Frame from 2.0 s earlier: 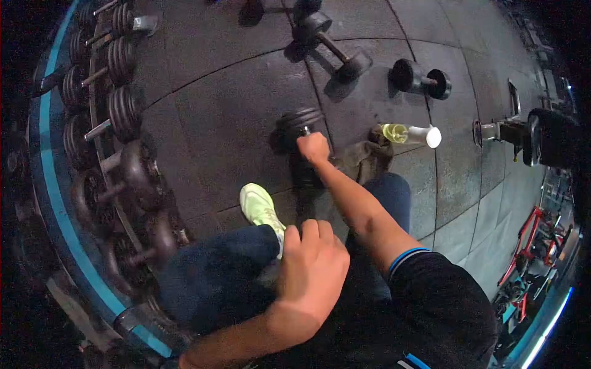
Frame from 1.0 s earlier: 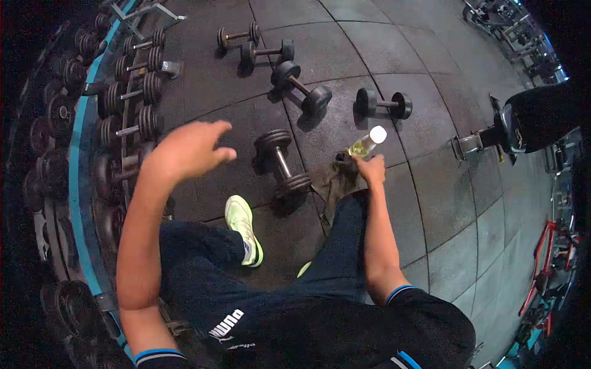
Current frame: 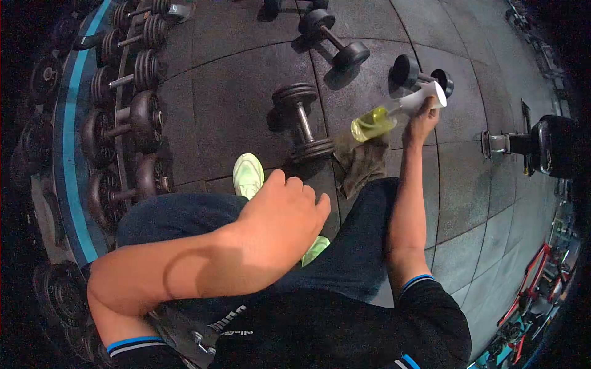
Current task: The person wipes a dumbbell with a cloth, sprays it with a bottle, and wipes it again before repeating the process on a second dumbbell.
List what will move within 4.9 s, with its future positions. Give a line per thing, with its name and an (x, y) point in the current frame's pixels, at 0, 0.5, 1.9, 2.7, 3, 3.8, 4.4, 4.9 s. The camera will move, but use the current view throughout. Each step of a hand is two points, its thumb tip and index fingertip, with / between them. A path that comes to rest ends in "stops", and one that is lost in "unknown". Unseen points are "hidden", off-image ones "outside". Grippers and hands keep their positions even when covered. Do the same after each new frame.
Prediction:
spray bottle with white top and yellow liquid: (395, 113) (353, 135) (349, 134) (351, 136) (352, 137) (415, 119) stops
dark olive-brown cloth: (359, 163) (359, 163) (359, 163) (359, 163) (359, 163) (359, 163) (362, 152) (392, 166)
left hand: (304, 235)/(318, 198) (297, 239)/(313, 213) (291, 238)/(305, 209) (292, 245)/(306, 211) (291, 245)/(304, 209) (303, 243)/(317, 204) (310, 251)/(328, 216) (308, 238)/(322, 203)
right hand: (431, 96)/(423, 87) (334, 114)/(339, 106) (336, 114)/(341, 103) (337, 113)/(343, 109) (337, 116)/(341, 108) (418, 103)/(428, 102) (379, 148)/(382, 146) (387, 153)/(390, 138)

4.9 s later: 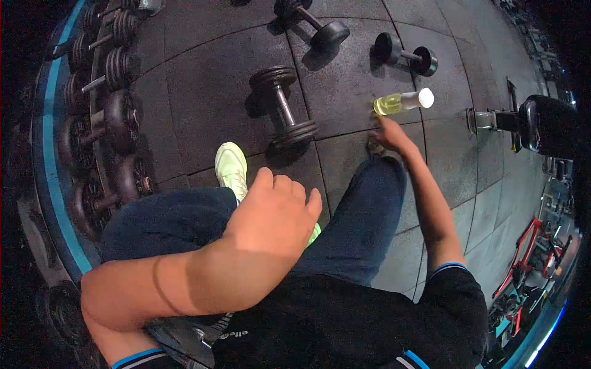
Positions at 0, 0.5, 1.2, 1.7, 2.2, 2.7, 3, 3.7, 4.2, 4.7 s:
black plate dumbbell with chrome handle: (284, 106) (281, 106) (278, 109) (274, 81) stops
spray bottle with white top and yellow liquid: (403, 102) (403, 102) (403, 102) (403, 102) (403, 102) (401, 98) (389, 97) (309, 157) (308, 159) (315, 159)
left hand: (297, 230)/(310, 192) (278, 239)/(288, 197) (269, 241)/(285, 198) (238, 206)/(248, 156) (252, 227)/(277, 187) (304, 257)/(323, 223) (291, 232)/(304, 194) (302, 261)/(314, 230) (290, 263)/(304, 234) (294, 261)/(310, 235)
right hand: (372, 132)/(374, 117) (271, 102)/(278, 102) (273, 97)/(277, 102) (266, 70)/(272, 75) (304, 77)/(318, 71) (398, 87)/(415, 89) (389, 89)/(400, 85) (296, 142)/(303, 128) (301, 137)/(310, 128) (310, 132)/(319, 127)

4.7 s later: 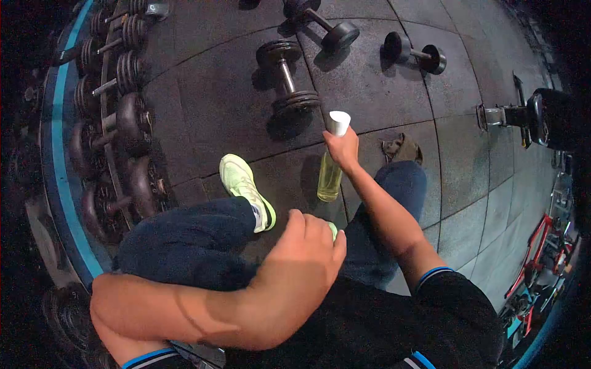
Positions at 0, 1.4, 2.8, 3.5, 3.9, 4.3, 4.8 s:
spray bottle with white top and yellow liquid: (333, 158) (323, 154) (399, 94) (385, 85) stops
dark olive-brown cloth: (403, 149) (403, 149) (403, 149) (400, 151) (342, 129) (327, 120) (329, 133)
left hand: (319, 259)/(334, 231) (310, 253)/(322, 225) (278, 274)/(275, 230) (322, 187)/(325, 165) (322, 129)/(320, 103) (317, 132)/(314, 116) (306, 140)/(307, 122)
right hand: (326, 131)/(335, 126) (314, 143)/(318, 123) (392, 97)/(420, 87) (417, 140)/(414, 126) (357, 104)/(351, 90) (305, 93)/(327, 71) (358, 119)/(355, 102)

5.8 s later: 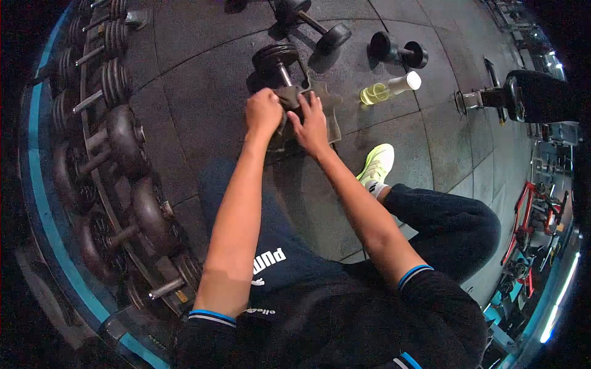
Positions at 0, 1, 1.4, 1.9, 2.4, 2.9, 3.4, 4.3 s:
black plate dumbbell with chrome handle: (285, 79) (284, 77) (290, 75) stops
dark olive-brown cloth: (305, 115) (278, 88) (301, 81) (306, 90) (305, 88) (302, 83) (305, 75) (313, 74)
left hand: (275, 95)/(273, 98) (292, 128)/(283, 112) (305, 119)/(286, 102) (304, 117)/(285, 100) (306, 117)/(285, 101) (298, 117)/(281, 105) (305, 116)/(293, 102) (295, 117)/(292, 107)
right hand: (288, 115)/(306, 95) (288, 105)/(297, 94) (293, 89)/(308, 91) (292, 96)/(301, 92) (307, 74)/(315, 83) (299, 84)/(318, 94) (290, 96)/(309, 86) (284, 108)/(301, 93)

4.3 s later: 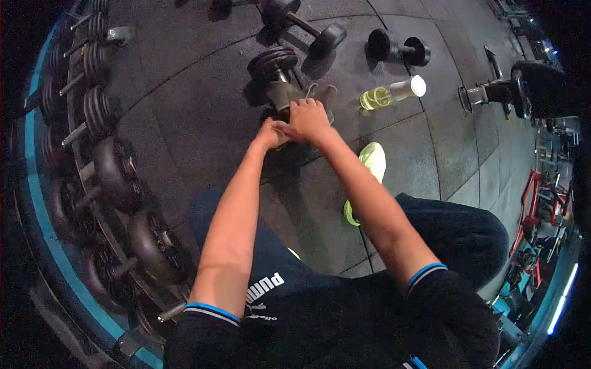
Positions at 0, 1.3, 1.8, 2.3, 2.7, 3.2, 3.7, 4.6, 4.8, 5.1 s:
black plate dumbbell with chrome handle: (283, 81) (291, 78) (289, 80) (295, 77) (296, 79) (297, 79) (307, 80) (297, 89) stops
dark olive-brown cloth: (303, 98) (299, 102) (293, 97) (305, 101) (299, 98) (299, 113) (307, 99) (303, 112) (276, 147) (302, 162)
left hand: (291, 131)/(287, 121) (295, 127)/(279, 110) (289, 127)/(277, 113) (307, 106)/(285, 109) (284, 109)/(283, 109) (286, 110)/(287, 114) (293, 113)/(308, 115) (278, 116)/(268, 111) (264, 106)/(258, 107) (301, 128)/(291, 100)
right hand: (277, 125)/(295, 107) (288, 92)/(304, 95) (290, 104)/(315, 91) (318, 89)/(321, 97) (285, 108)/(294, 106) (285, 102)/(309, 99) (296, 113)/(331, 96) (279, 123)/(278, 114) (290, 145)/(292, 143) (278, 164)/(291, 154)

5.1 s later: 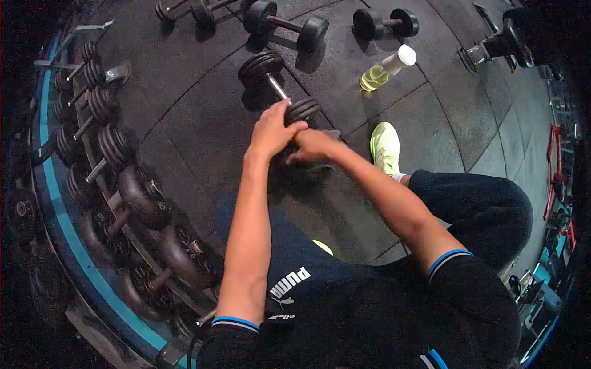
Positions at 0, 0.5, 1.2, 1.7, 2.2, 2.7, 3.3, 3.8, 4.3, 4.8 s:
black plate dumbbell with chrome handle: (279, 89) (268, 96) (249, 110) (247, 111) (249, 108) (260, 111) (280, 146) (280, 146) (280, 146) (286, 137)
dark olive-brown cloth: (312, 155) (316, 157) (293, 102) (301, 116) (377, 93) (397, 93) (319, 110) (284, 109) (245, 107) (250, 117)
left hand: (301, 123)/(286, 99) (270, 140)/(263, 121) (267, 144)/(253, 133) (266, 149)/(251, 135) (255, 98)/(255, 109) (259, 98)/(265, 106) (289, 103)/(302, 110) (230, 99)/(230, 105) (233, 118)/(216, 117) (263, 130)/(238, 117)
right hand: (289, 161)/(300, 149) (317, 147)/(328, 141) (278, 109)/(279, 104) (313, 97)/(311, 92) (404, 66)/(414, 75) (416, 75)/(415, 76) (339, 97)/(334, 106) (326, 83)/(327, 73) (255, 91)/(265, 52) (253, 110)/(269, 94)

